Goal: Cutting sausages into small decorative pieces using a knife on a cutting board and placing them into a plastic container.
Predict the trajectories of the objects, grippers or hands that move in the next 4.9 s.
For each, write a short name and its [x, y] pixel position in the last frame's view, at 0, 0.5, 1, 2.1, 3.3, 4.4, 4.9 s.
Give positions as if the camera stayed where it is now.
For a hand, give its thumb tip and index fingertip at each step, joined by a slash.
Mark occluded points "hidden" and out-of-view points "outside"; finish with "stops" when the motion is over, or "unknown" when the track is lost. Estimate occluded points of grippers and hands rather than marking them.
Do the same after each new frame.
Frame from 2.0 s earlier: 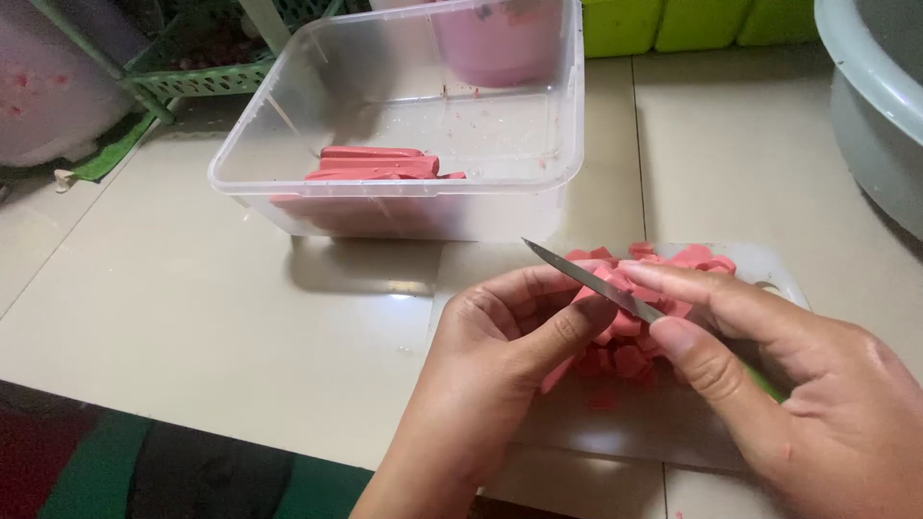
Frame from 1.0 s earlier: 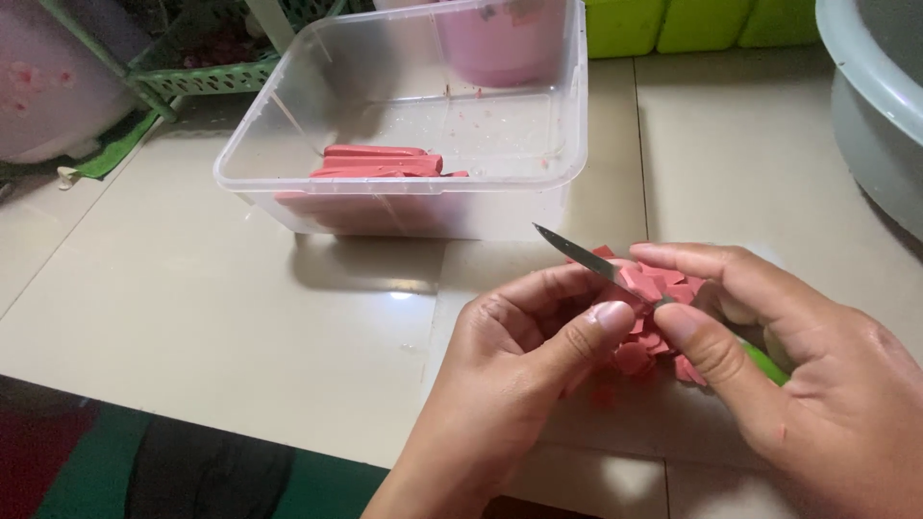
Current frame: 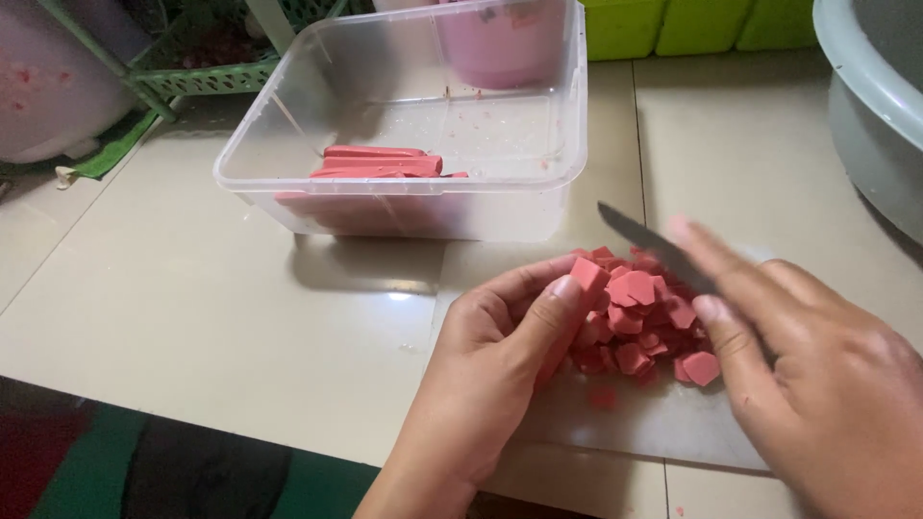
green-handled knife: [689, 271] [646, 305] [645, 305] [677, 282] [641, 303] [658, 284] [679, 282]
pink sausage stick: [575, 307] [589, 308] [588, 301] [566, 302] [585, 297] [597, 302] [570, 298]
left hand: [575, 280]/[603, 262] [598, 289]/[628, 280] [599, 283]/[628, 286] [566, 264]/[597, 266] [595, 286]/[622, 277] [603, 290]/[630, 282] [566, 269]/[587, 261]
right hand: [711, 306]/[683, 213] [670, 324]/[630, 269] [665, 321]/[627, 267] [701, 311]/[658, 252] [663, 317]/[622, 266] [663, 298]/[636, 246] [706, 309]/[667, 249]

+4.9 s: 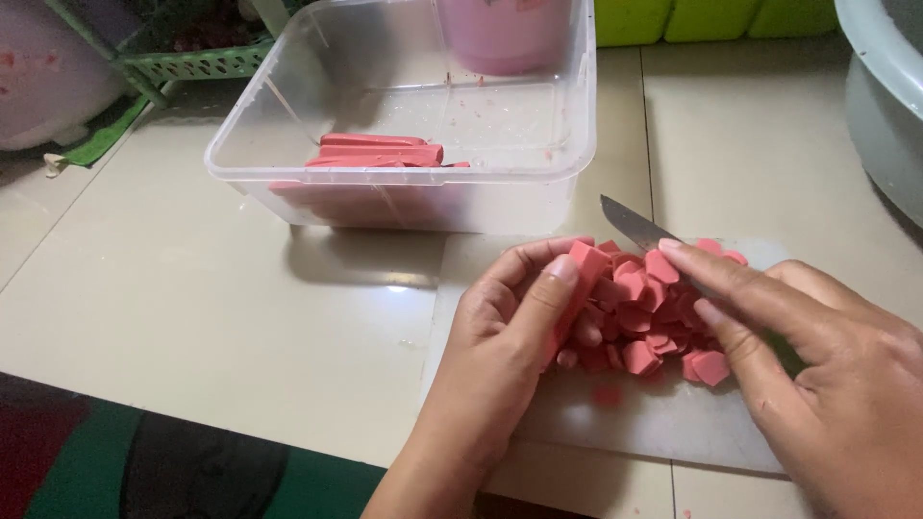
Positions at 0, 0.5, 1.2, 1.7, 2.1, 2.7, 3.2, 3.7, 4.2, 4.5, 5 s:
green-handled knife: [689, 277] [737, 270] [645, 302] [640, 304] [640, 303] [642, 298] [692, 277] [706, 255] [651, 307] stops
pink sausage stick: [575, 293] [587, 291] [597, 298] [594, 303] [595, 306] [599, 307] [589, 291] [569, 300] [598, 295] stops
left hand: [572, 263]/[592, 254] [589, 272]/[618, 254] [593, 292]/[617, 273] [586, 293]/[617, 265] [586, 298]/[615, 273] [590, 306]/[616, 279] [585, 291]/[602, 263] [551, 268]/[594, 255] [597, 293]/[629, 272] stops
right hand: [717, 306]/[677, 242] [744, 290]/[741, 218] [661, 320]/[625, 262] [653, 318]/[644, 246] [646, 317]/[642, 246] [652, 318]/[634, 242] [715, 298]/[678, 236] [738, 307]/[685, 247] [673, 327]/[649, 254] [662, 332]/[629, 266] [662, 329]/[631, 267]

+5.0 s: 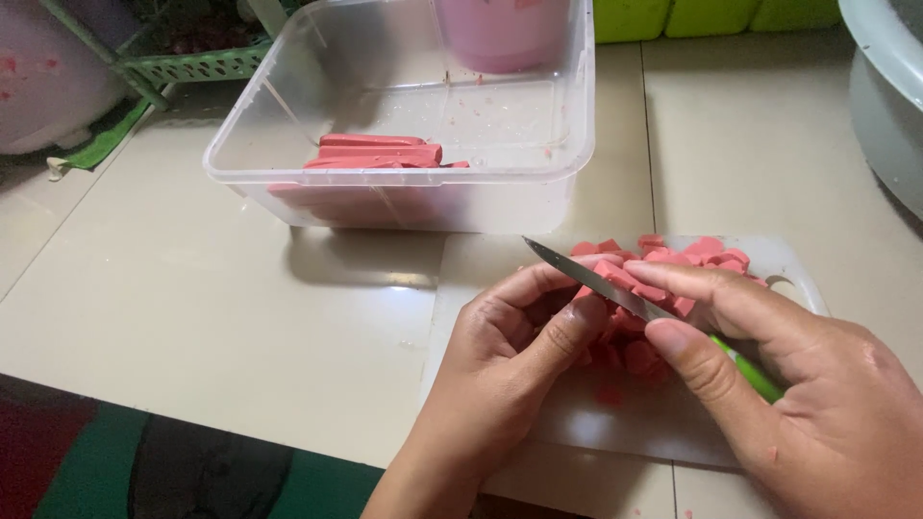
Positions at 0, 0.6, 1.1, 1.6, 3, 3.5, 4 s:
green-handled knife: [645, 308] [646, 306] [650, 301] [683, 281] [689, 277] [693, 268] [652, 298]
pink sausage stick: [593, 297] [602, 315] [605, 316] [597, 300] [579, 320] [578, 315] [600, 304]
left hand: [594, 301]/[623, 274] [597, 315]/[620, 286] [599, 312]/[623, 289] [591, 299]/[615, 270] [568, 286]/[609, 267] [570, 283]/[611, 260] [608, 312]/[631, 290]
right hand: [661, 330]/[629, 267] [651, 322]/[634, 258] [663, 325]/[628, 255] [712, 304]/[665, 244] [707, 307]/[689, 213] [707, 286]/[692, 228] [671, 318]/[637, 265]

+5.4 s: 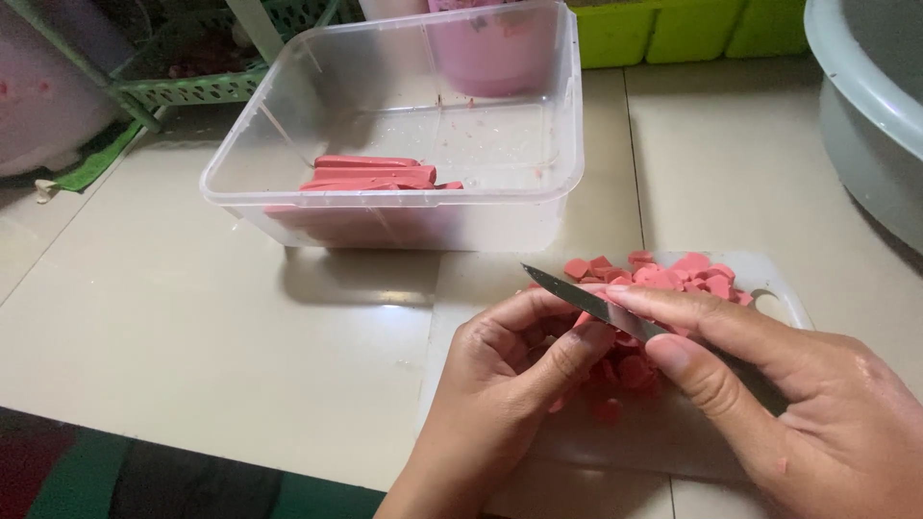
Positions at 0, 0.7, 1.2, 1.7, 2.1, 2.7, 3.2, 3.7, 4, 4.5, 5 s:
green-handled knife: [642, 327] [642, 332] [643, 332] [634, 335] [628, 335] [626, 331] [630, 324] [671, 307] [683, 306] [676, 293] [689, 282]
left hand: [601, 325]/[624, 316] [601, 322]/[624, 312] [598, 321]/[621, 311] [594, 324]/[610, 294] [588, 322]/[609, 289] [593, 324]/[612, 293] [593, 338]/[612, 291] [595, 334]/[604, 308] [596, 327]/[603, 312] [583, 320]/[597, 303] [576, 315]/[586, 298]
right hand: [662, 347]/[613, 295] [656, 353]/[607, 298] [659, 353]/[610, 295] [649, 360]/[603, 297] [645, 355]/[601, 294] [645, 352]/[605, 277] [639, 345]/[601, 276] [679, 327]/[646, 277] [704, 334]/[667, 272] [705, 331]/[656, 261] [744, 366]/[651, 265]

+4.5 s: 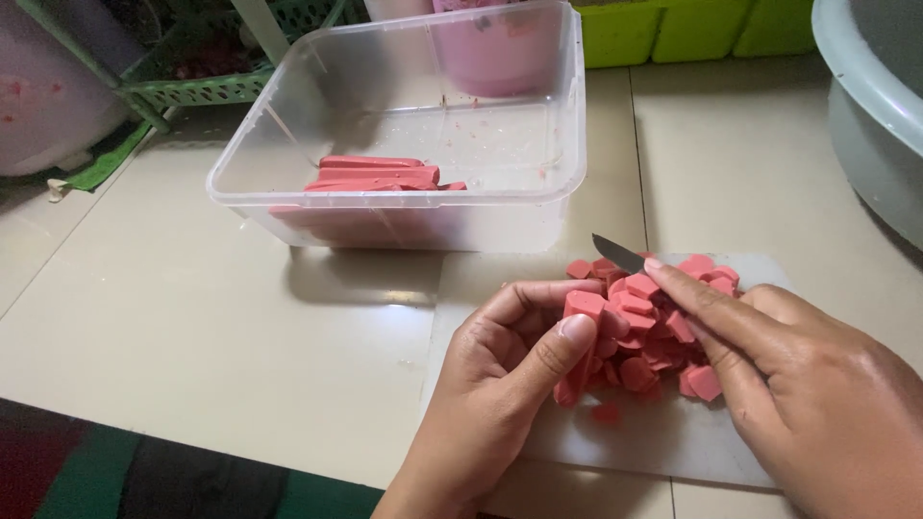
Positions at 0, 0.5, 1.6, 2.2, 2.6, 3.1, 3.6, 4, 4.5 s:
green-handled knife: [678, 296] [691, 284] [631, 341] [633, 339] [630, 336] [625, 340] [623, 327] [628, 315] [650, 297]
pink sausage stick: [578, 334] [572, 328] [588, 327] [586, 327] [582, 323] [581, 330] [583, 330] [585, 325] [593, 323]
left hand: [582, 322]/[597, 305] [575, 317]/[586, 300] [584, 324]/[612, 285] [581, 324]/[613, 290] [580, 322]/[609, 289] [578, 327]/[604, 293] [583, 336]/[604, 326] [581, 328]/[617, 318] [589, 329]/[619, 295]
right hand: [707, 334]/[658, 263] [746, 369]/[654, 266] [652, 366]/[604, 281] [661, 364]/[623, 291] [655, 360]/[617, 291] [640, 359]/[618, 262] [634, 350]/[607, 270] [645, 346]/[608, 278] [667, 320]/[629, 257]

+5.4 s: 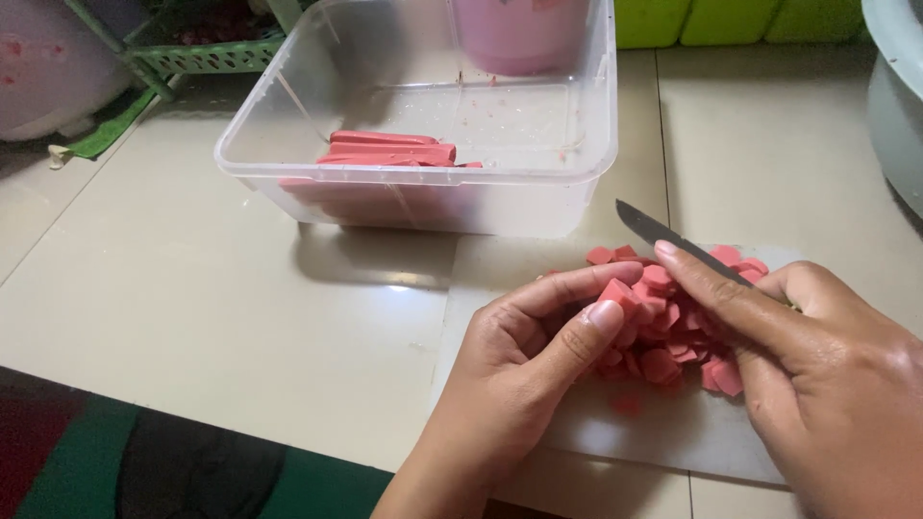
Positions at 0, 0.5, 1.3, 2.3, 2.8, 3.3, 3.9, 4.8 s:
green-handled knife: [707, 261] [652, 310] [640, 314] [657, 296] [687, 268] [722, 276] [649, 317] [642, 319]
pink sausage stick: [614, 306] [595, 302] [599, 298] [592, 316] [572, 299] [582, 298] [598, 298] [597, 307]
left hand: [613, 310]/[639, 273] [597, 295]/[637, 259] [600, 299]/[631, 261] [596, 297]/[633, 281] [563, 276]/[594, 243] [577, 286]/[597, 245] [602, 301]/[636, 269] [596, 303]/[628, 264]
right hand: [749, 329]/[675, 252] [681, 329]/[642, 260] [658, 336]/[613, 269] [666, 315]/[631, 252] [724, 324]/[657, 253] [738, 297]/[739, 221] [666, 336]/[618, 269] [657, 342]/[672, 239]

